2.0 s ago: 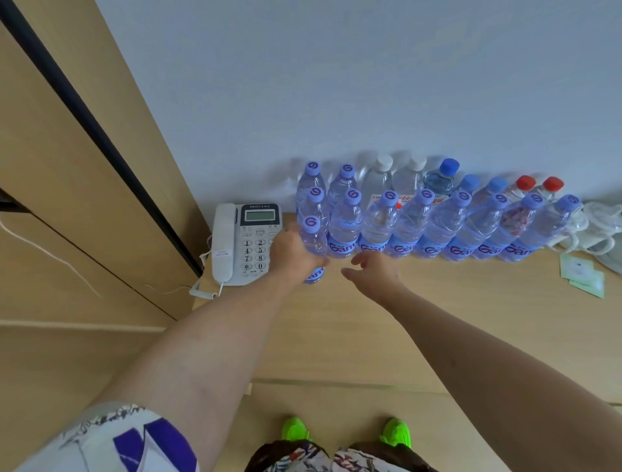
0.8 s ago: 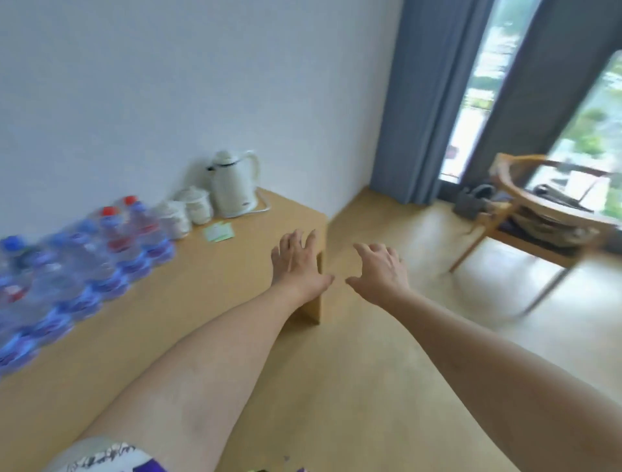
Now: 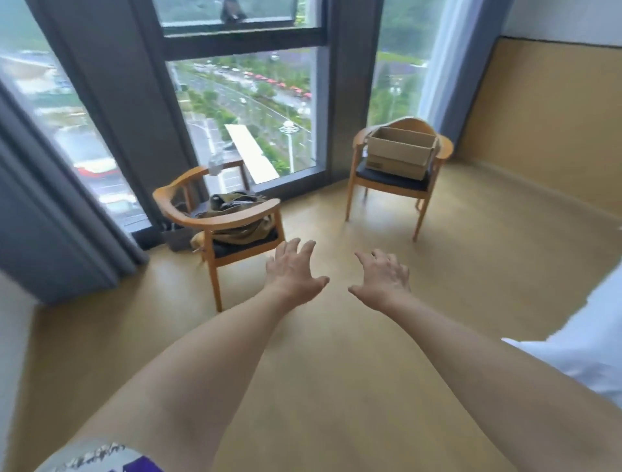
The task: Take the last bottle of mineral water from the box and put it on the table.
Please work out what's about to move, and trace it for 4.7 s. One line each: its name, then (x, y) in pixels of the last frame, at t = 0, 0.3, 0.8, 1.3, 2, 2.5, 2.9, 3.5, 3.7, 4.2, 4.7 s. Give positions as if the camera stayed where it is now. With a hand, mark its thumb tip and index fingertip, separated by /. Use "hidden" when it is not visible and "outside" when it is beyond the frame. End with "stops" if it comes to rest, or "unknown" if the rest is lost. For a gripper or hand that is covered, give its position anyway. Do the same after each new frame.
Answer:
small clear water bottle with lavender cap: hidden hidden hidden hidden hidden (408, 143) (409, 160) (409, 170) (409, 168) (400, 140) (367, 101)
left hand: (328, 276)/(310, 239) (357, 235)/(347, 208) (386, 166)/(379, 152) (391, 136)/(389, 126) (392, 125)/(390, 119) (392, 134)/(388, 132) (391, 154)/(387, 154) (388, 163)/(384, 166) (387, 161)/(382, 163) (389, 133)/(383, 134) (351, 98)/(343, 95)
right hand: (347, 284)/(356, 253) (369, 244)/(380, 220) (398, 177)/(407, 163) (402, 145)/(411, 135) (402, 129)/(411, 125) (406, 141)/(412, 142) (404, 161)/(405, 162) (403, 169)/(403, 171) (404, 168)/(403, 169) (396, 142)/(398, 141) (363, 104)/(363, 100)

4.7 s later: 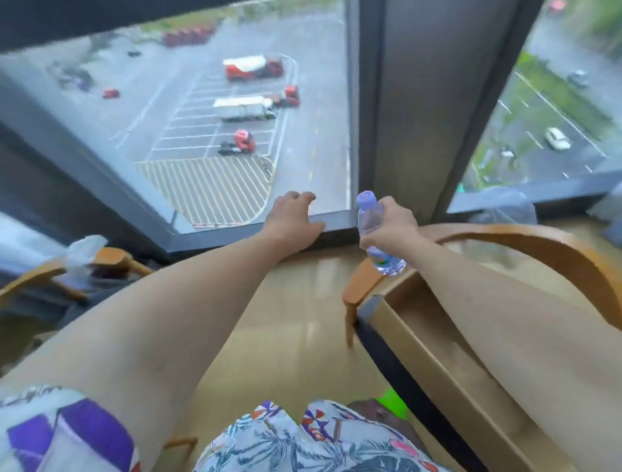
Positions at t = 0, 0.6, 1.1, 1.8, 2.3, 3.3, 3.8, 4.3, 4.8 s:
small clear water bottle with lavender cap: (379, 236) outside outside hidden hidden hidden hidden hidden hidden
left hand: (321, 222)/(310, 196) outside unknown
right hand: (362, 242)/(374, 218) outside outside unknown

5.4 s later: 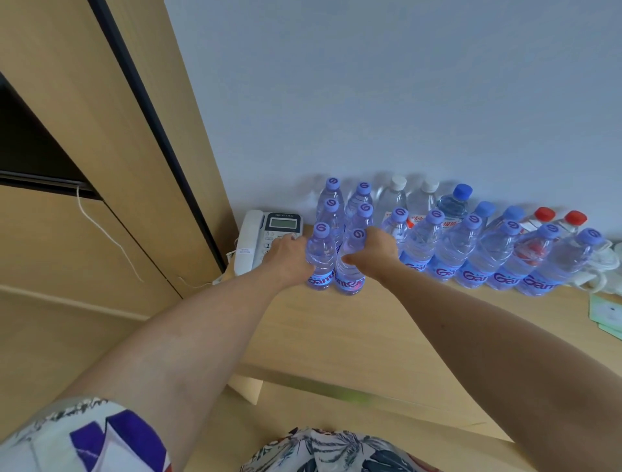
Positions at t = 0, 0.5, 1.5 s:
right hand: (346, 258)/(362, 246) (343, 254)/(364, 237) (353, 268)/(377, 238)

